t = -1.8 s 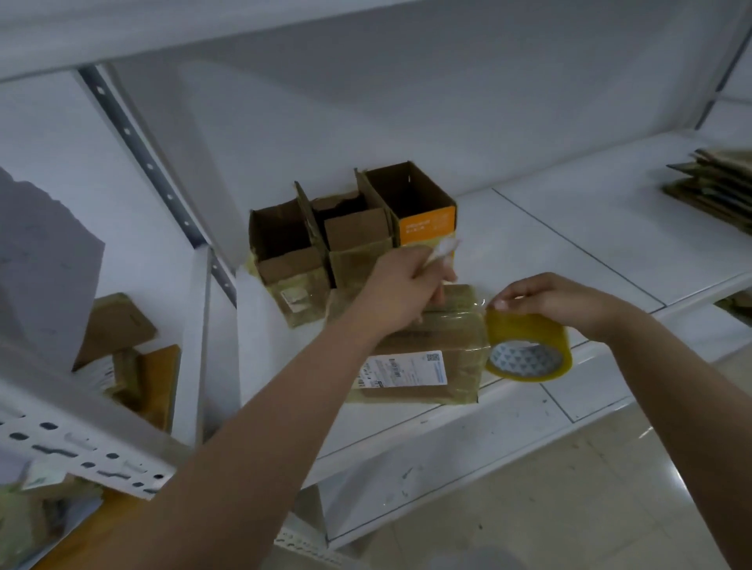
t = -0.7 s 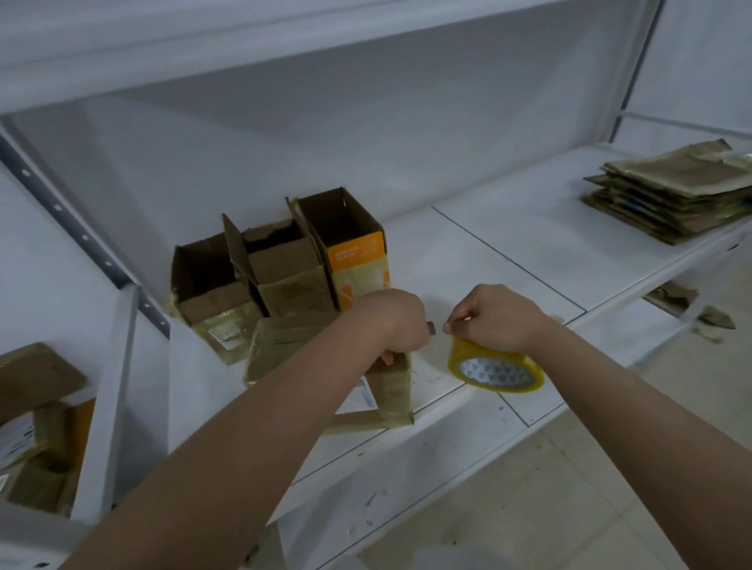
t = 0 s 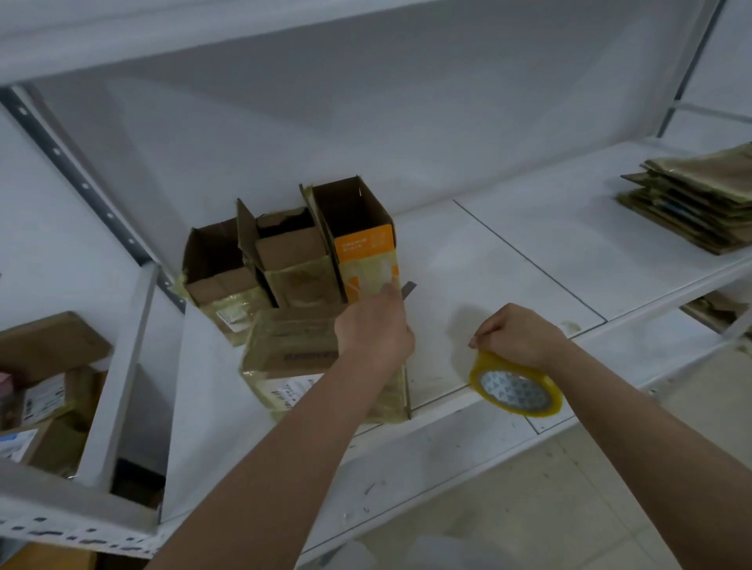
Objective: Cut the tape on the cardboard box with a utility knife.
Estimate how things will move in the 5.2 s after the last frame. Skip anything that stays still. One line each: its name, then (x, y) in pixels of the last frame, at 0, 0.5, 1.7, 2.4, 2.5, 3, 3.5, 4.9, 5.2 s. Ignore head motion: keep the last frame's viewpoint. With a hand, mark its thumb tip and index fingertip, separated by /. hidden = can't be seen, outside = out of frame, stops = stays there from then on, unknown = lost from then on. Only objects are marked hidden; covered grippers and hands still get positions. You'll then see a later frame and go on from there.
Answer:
taped brown cardboard box: (320, 360) (333, 363) (331, 362) (331, 362) (331, 362) (331, 362) (331, 362) (331, 362) (336, 356)
yellow tape roll: (515, 384) (486, 345) (413, 329) (438, 385) (434, 390) (424, 405) (421, 405) (476, 409) (468, 420)
yellow utility knife: (403, 294) (412, 322) (329, 281) (244, 381) (245, 383) (262, 394) (291, 305) (397, 366) (369, 327)
left hand: (397, 317)/(392, 300) (405, 358)/(402, 327) (349, 272)/(337, 308) (256, 359)/(257, 393) (257, 362)/(260, 397) (274, 369)/(285, 416) (297, 305)/(314, 337) (398, 357)/(370, 378) (388, 343)/(361, 355)
right hand: (467, 342)/(465, 345) (444, 299)/(442, 305) (392, 269)/(385, 276) (372, 347)/(395, 359) (371, 351)/(394, 363) (372, 360)/(389, 372) (373, 350)/(383, 367) (417, 356)/(413, 367) (420, 364)/(413, 377)

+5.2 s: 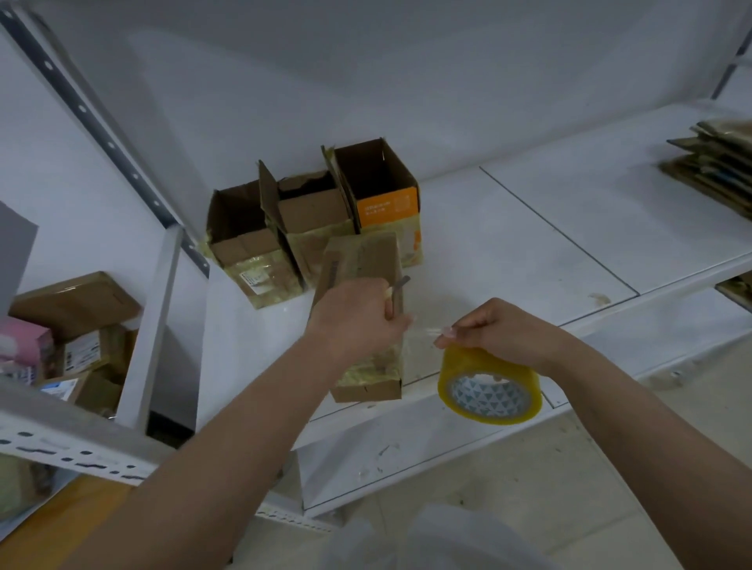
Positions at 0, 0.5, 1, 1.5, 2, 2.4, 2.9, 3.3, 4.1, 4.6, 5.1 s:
taped brown cardboard box: (358, 317) (362, 319) (385, 321) (377, 321) (360, 322) (334, 320) (334, 320) (334, 320) (334, 320) (337, 316) (322, 313)
yellow tape roll: (489, 384) (499, 362) (503, 317) (509, 315) (480, 316) (446, 321) (419, 341) (449, 346) (413, 380) (411, 377) (411, 372)
yellow utility knife: (392, 289) (389, 270) (392, 279) (412, 268) (359, 327) (295, 289) (341, 262) (222, 294) (254, 352) (284, 352) (360, 280)
left hand: (411, 306)/(384, 317) (422, 306)/(385, 286) (416, 315)/(400, 259) (450, 311)/(408, 269) (353, 352)/(391, 300) (346, 280)/(353, 286) (382, 254)/(366, 281) (256, 280)/(242, 313) (272, 336)/(269, 372) (286, 342)/(292, 371) (367, 279)/(360, 318)
right hand: (442, 329)/(434, 341) (462, 304)/(454, 317) (481, 257)/(469, 269) (489, 254)/(478, 268) (452, 252)/(441, 267) (411, 254)/(400, 267) (381, 268)/(381, 272) (387, 293)/(408, 299) (367, 333)/(384, 341) (370, 331)/(384, 338) (391, 337)/(382, 333)

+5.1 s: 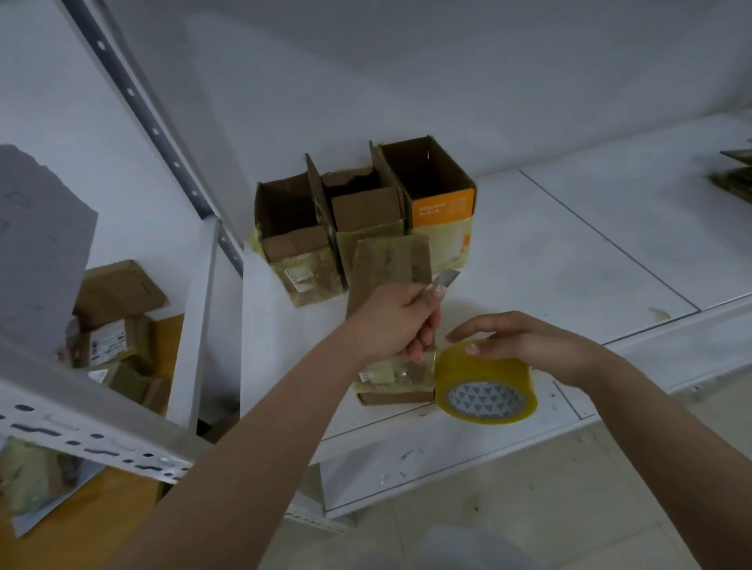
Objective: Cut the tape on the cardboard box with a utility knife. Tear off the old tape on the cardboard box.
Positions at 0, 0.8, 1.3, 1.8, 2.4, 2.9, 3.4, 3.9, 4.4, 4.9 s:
taped brown cardboard box: (390, 317) (399, 316) (400, 317) (392, 316) (392, 316) (392, 316) (387, 321) (386, 322) (384, 337) (380, 334)
yellow tape roll: (484, 384) (548, 395) (548, 416) (571, 357) (536, 284) (522, 308) (496, 317) stops
yellow utility knife: (437, 286) (465, 343) (444, 297) (476, 284) (473, 275) (298, 334) (289, 359) (276, 393) stops
left hand: (442, 285)/(434, 325) (466, 335)/(437, 352) (443, 327)/(429, 322) (550, 287)/(505, 292) (502, 278)/(508, 291) (290, 349)/(298, 339) (379, 344)/(377, 324) (380, 359)/(377, 325) (366, 318)/(365, 293) (364, 304)/(363, 279)
right hand: (460, 345)/(447, 341) (482, 340)/(490, 356) (494, 354)/(491, 369) (532, 287)/(517, 299) (537, 249)/(526, 243) (495, 322)/(500, 307) (399, 323)/(402, 307) (403, 357)/(403, 330) (400, 321)/(399, 302) (416, 300)/(407, 293)

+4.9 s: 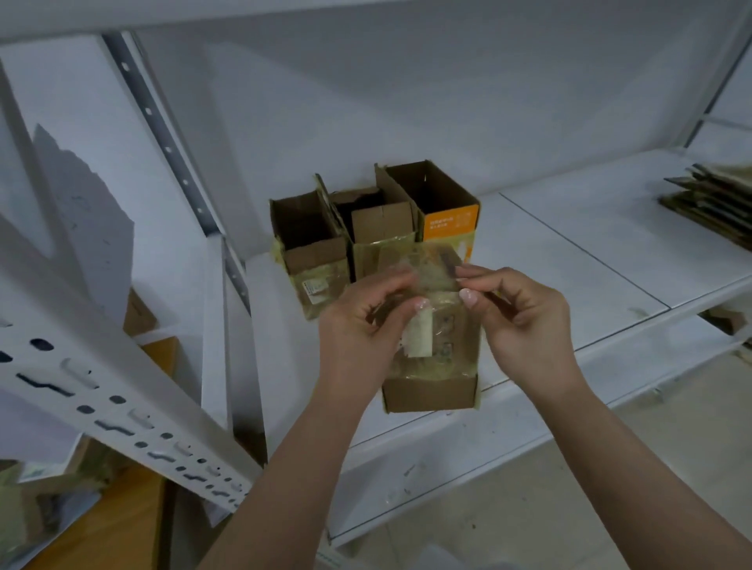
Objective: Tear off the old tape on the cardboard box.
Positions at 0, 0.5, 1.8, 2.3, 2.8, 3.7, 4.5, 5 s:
taped brown cardboard box: (429, 327) (424, 322) (433, 314) (434, 321) (432, 327) (414, 338) (433, 333) (437, 330)
left hand: (416, 299)/(414, 275) (409, 283)/(409, 256) (376, 224)/(391, 226) (402, 234)/(411, 232) (410, 257)/(404, 232) (381, 247)/(403, 254) (413, 322)/(415, 285) (436, 371)/(437, 343)
right hand: (460, 295)/(455, 287) (432, 285)/(440, 268) (504, 205)/(462, 191) (465, 238)/(445, 228) (446, 268)/(442, 248) (489, 347)/(457, 241) (437, 325)/(448, 299) (457, 370)/(460, 348)

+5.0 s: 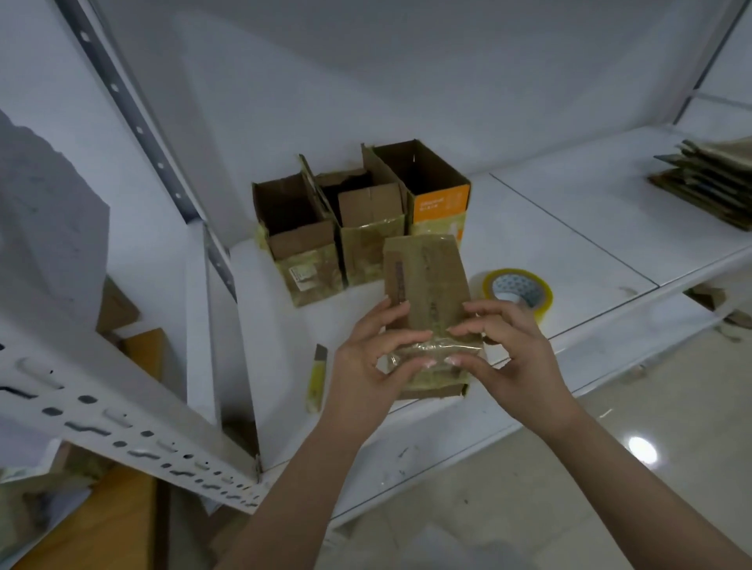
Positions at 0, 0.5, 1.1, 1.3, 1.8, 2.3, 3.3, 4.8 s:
taped brown cardboard box: (429, 315) (428, 314) (425, 309) (425, 308) (428, 309) (430, 305) (431, 322) (442, 331)
left hand: (429, 356)/(429, 328) (417, 333)/(419, 318) (427, 304)/(427, 285) (412, 307)/(408, 285) (407, 295)/(407, 277) (391, 265)/(391, 241) (397, 262)/(411, 261) (403, 267)/(419, 259)
right hand: (450, 355)/(453, 332) (451, 323)/(448, 321) (457, 307)/(461, 288) (460, 304)/(464, 288) (422, 303)/(427, 276) (433, 274)/(439, 261) (446, 270)/(448, 251) (480, 269)/(469, 252)

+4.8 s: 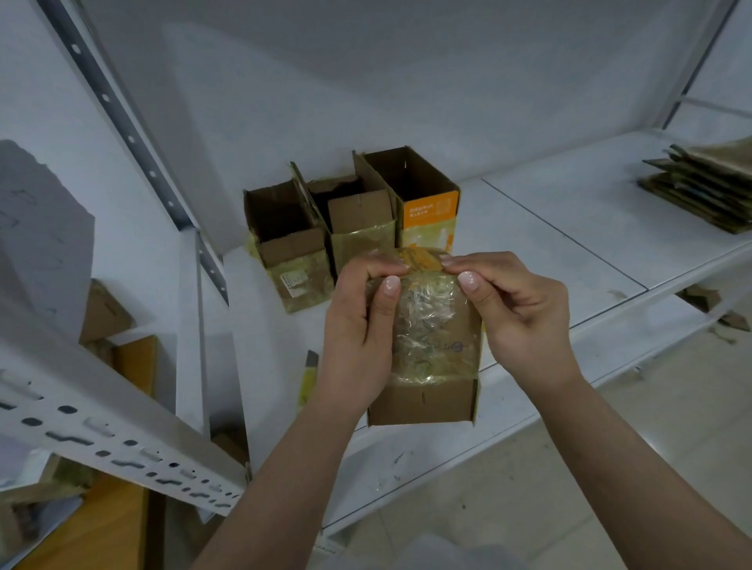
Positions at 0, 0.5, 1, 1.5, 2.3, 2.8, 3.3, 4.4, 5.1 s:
taped brown cardboard box: (425, 337) (425, 351) (411, 329) (405, 269) (413, 340) (493, 262) (575, 169) (468, 201) (492, 186)
left hand: (386, 275)/(402, 266) (398, 295)/(410, 285) (379, 253)/(390, 257) (330, 177)/(322, 189) (394, 317)/(373, 310) (450, 243)/(442, 236) (543, 162)/(523, 153) (420, 204)/(428, 203) (501, 179)/(497, 168)
right hand: (462, 275)/(452, 259) (435, 293)/(429, 271) (425, 296)/(443, 243) (456, 277)/(470, 273) (431, 323)/(453, 325) (538, 261)/(541, 269) (628, 163)/(625, 171) (497, 188)/(494, 196) (542, 171)/(545, 163)

